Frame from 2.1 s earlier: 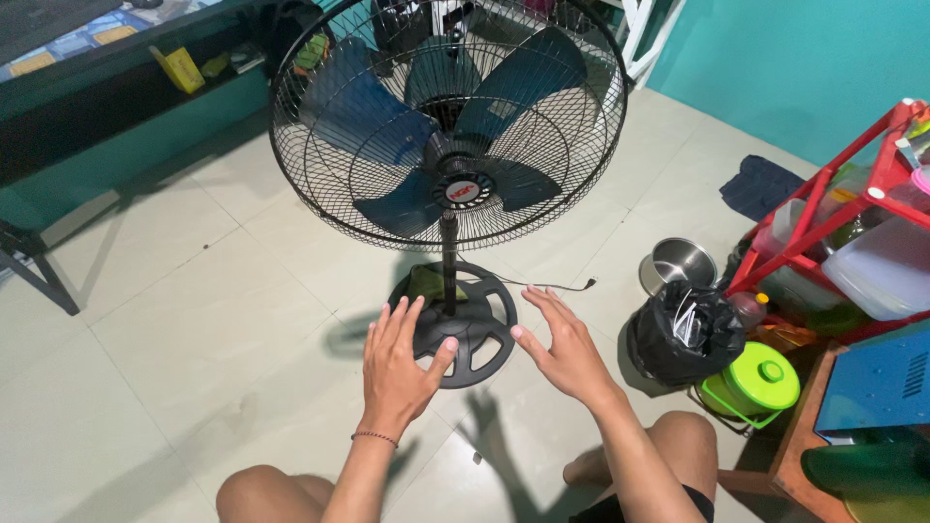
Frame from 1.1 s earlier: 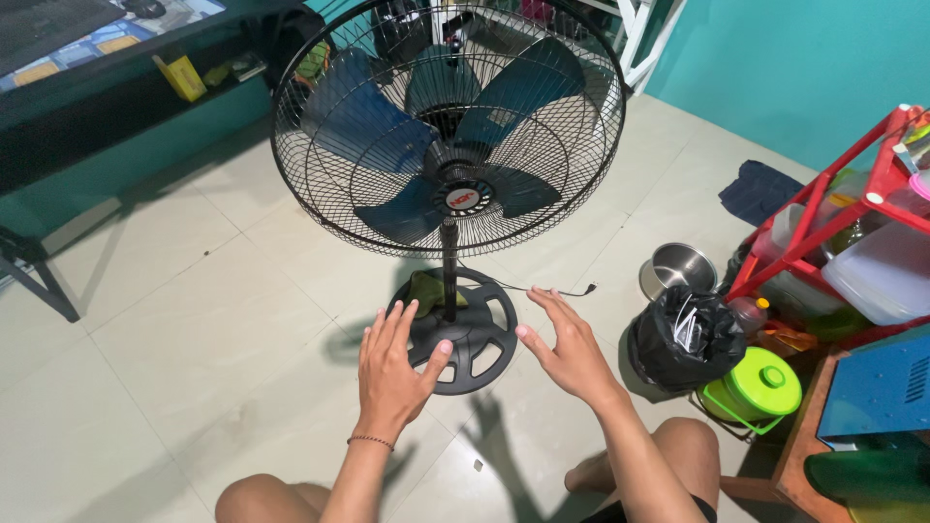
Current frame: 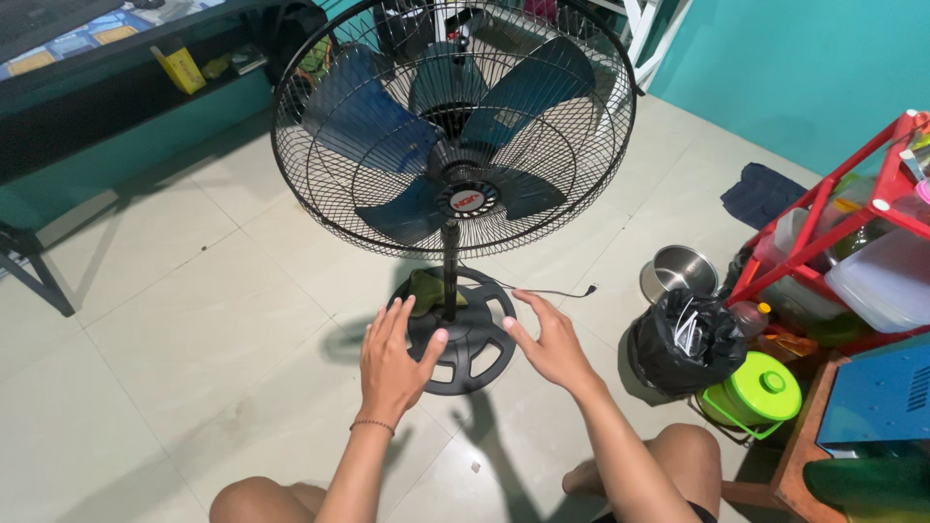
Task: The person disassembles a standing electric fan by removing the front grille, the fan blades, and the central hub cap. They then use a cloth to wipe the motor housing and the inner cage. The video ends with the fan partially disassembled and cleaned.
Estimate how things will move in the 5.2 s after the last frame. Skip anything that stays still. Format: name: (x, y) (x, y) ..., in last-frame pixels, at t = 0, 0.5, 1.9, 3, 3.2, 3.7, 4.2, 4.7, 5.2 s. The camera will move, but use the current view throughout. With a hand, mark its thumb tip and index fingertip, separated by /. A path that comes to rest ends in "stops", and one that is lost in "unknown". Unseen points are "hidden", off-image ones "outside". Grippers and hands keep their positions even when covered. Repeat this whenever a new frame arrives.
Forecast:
left hand: (443, 335)/(409, 297) (389, 268)/(365, 268) (396, 316)/(379, 304) (230, 184)/(231, 160) (252, 160)/(249, 137) (263, 143)/(241, 153) (254, 141)/(228, 153) (259, 144)/(231, 179) (254, 149)/(212, 183)
right hand: (507, 323)/(518, 293) (465, 280)/(479, 272) (436, 304)/(444, 287) (707, 141)/(689, 155) (684, 114)/(679, 144) (679, 113)/(669, 159) (678, 113)/(672, 156) (682, 117)/(679, 147) (680, 116)/(675, 140)

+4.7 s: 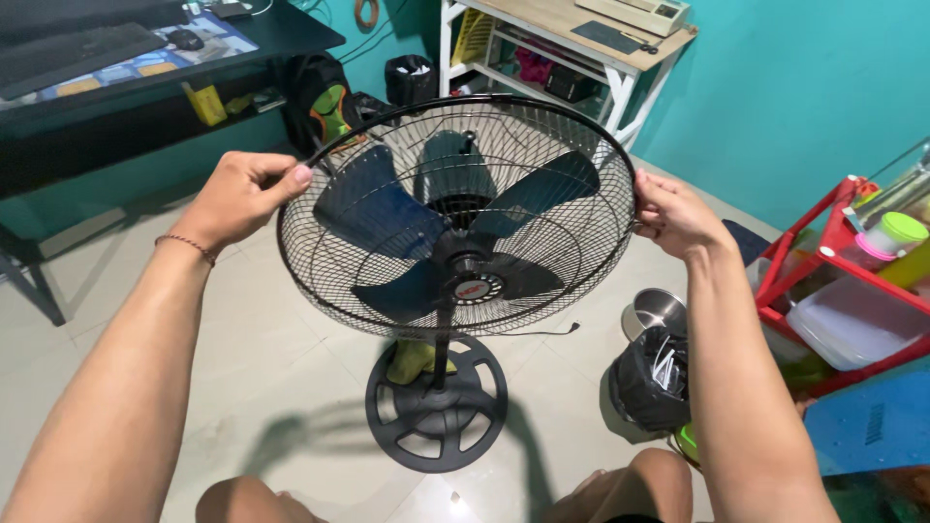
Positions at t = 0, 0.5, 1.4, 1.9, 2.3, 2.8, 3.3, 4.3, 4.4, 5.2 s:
left hand: (308, 172)/(282, 197) (304, 175)/(266, 200) (600, 245)/(580, 137) (600, 238)/(581, 154) (597, 237)/(582, 153) (603, 236)/(597, 147) (356, 229)/(242, 152) (302, 191)/(319, 175) (322, 173)/(324, 209) (310, 161)/(303, 202)
right hand: (639, 170)/(637, 194) (638, 169)/(634, 188) (642, 171)/(639, 208) (641, 167)/(642, 200) (636, 167)/(657, 200) (641, 169)/(638, 195) (642, 151)/(656, 174) (385, 249)/(361, 144) (381, 250)/(362, 149) (376, 249)/(371, 153)

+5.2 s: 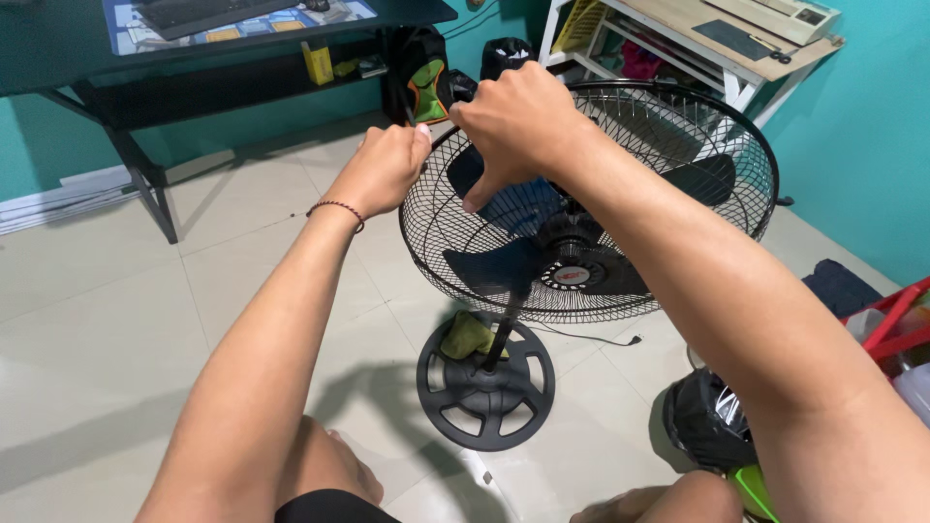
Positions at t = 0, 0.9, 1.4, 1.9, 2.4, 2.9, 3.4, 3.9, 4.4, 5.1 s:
left hand: (426, 124)/(411, 164) (396, 114)/(416, 131) (413, 127)/(438, 158) (564, 178)/(501, 21) (623, 173)/(576, 72) (606, 171)/(571, 79) (602, 170)/(567, 79) (599, 171)/(564, 85) (595, 166)/(564, 84) (413, 154)/(442, 174)
right hand: (477, 220)/(488, 124) (478, 211)/(489, 119) (480, 213)/(497, 122) (530, 84)/(521, 47) (647, 76)/(686, 80) (623, 75)/(688, 97) (659, 48)/(678, 70) (634, 52)/(645, 76) (824, 253)/(796, 266) (670, 285)/(645, 295)

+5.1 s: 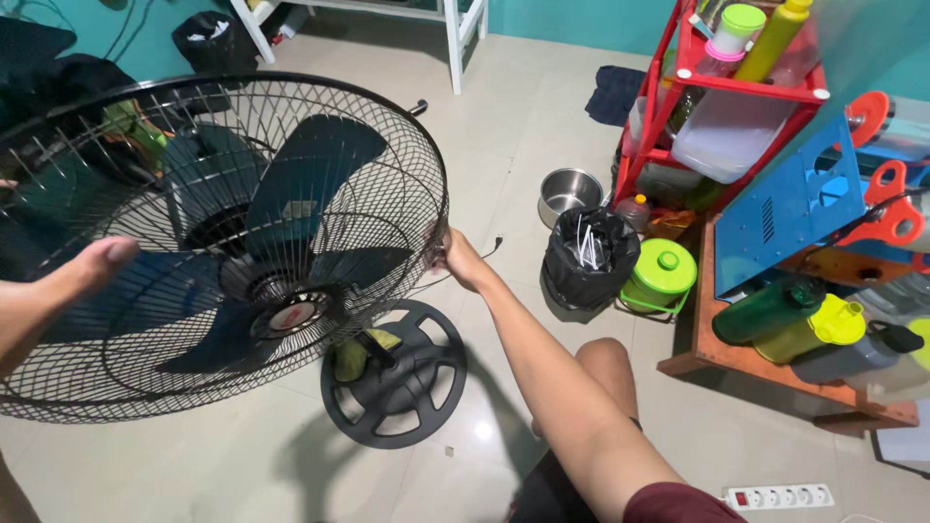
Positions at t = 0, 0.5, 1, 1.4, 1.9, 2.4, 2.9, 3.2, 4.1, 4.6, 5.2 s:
left hand: (51, 250)/(118, 247) (460, 241)/(482, 189) (445, 227)/(438, 199) (449, 225)/(441, 209) (316, 356)/(306, 358) (179, 372)/(131, 371) (170, 377)/(123, 382) (164, 379)/(115, 383) (78, 397)/(123, 383) (87, 385)/(119, 369) (113, 376)/(131, 362)
right hand: (436, 218)/(425, 238) (430, 244)/(420, 228) (425, 237)/(427, 246) (427, 228)/(431, 234) (428, 214)/(436, 230) (445, 211)/(443, 215) outside outside outside (3, 416)/outside (4, 411)/outside

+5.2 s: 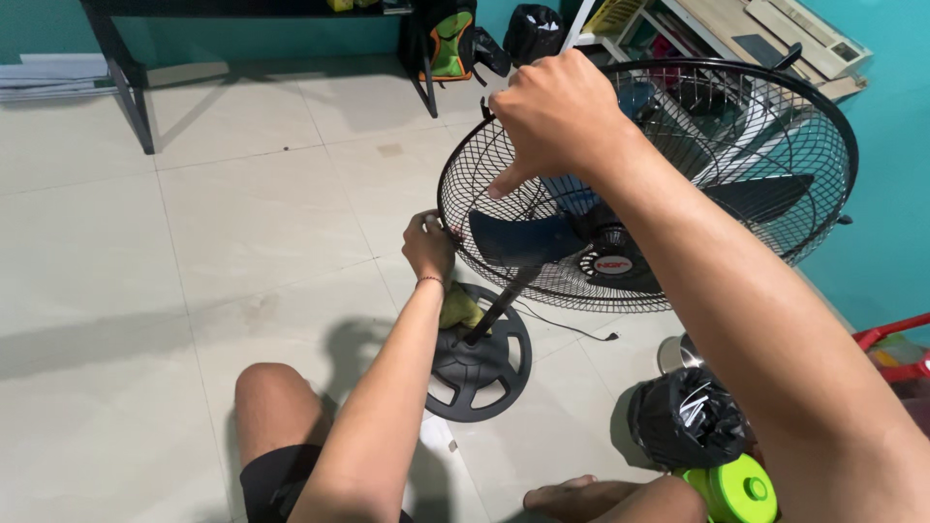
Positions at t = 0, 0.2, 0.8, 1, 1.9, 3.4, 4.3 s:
round black wire front grille: (635, 218) (635, 218) (635, 218) (613, 220) (621, 225) (278, 379) (289, 284)
left hand: (429, 217)/(436, 217) (425, 242)/(451, 246) (474, 266)/(483, 260) (464, 267)/(480, 259) (453, 272)/(494, 282) (74, 372)/(133, 317) (201, 312)/(189, 299)
right hand: (502, 207)/(538, 123) (502, 203)/(537, 118) (504, 186)/(513, 89) (669, 128)/(724, 77) (742, 202)/(853, 136) (454, 376)/(460, 333) (378, 279)/(381, 264)

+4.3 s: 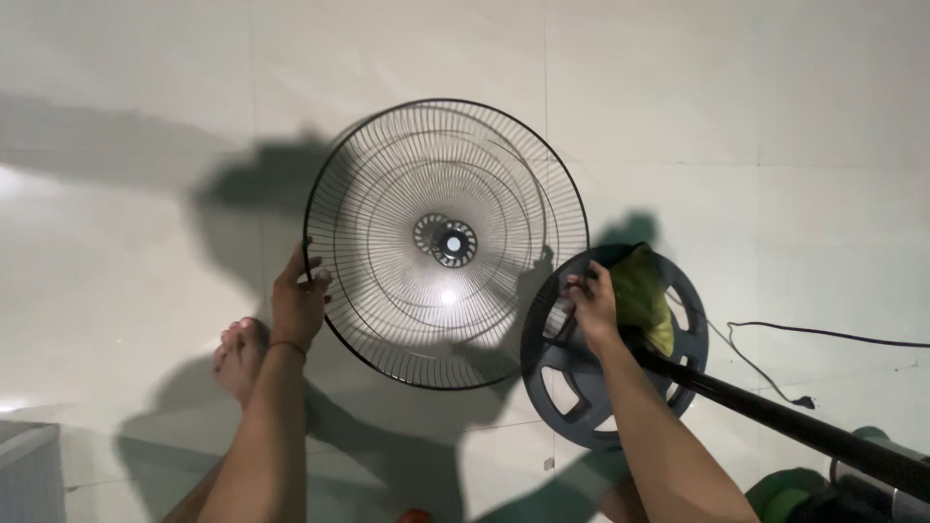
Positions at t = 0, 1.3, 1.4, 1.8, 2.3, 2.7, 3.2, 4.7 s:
round black wire front grille: (449, 244) (423, 258) stops
yellow-green cloth: (641, 301) (545, 356) (529, 378) (492, 421) stops
left hand: (324, 273)/(310, 238) (394, 310)/(367, 281) (414, 323)/(390, 290) (477, 365)/(467, 330) outside unknown
right hand: (574, 292)/(587, 265) (550, 376)/(562, 363) (528, 397)/(536, 381) (562, 458)/(572, 427) outside outside unknown

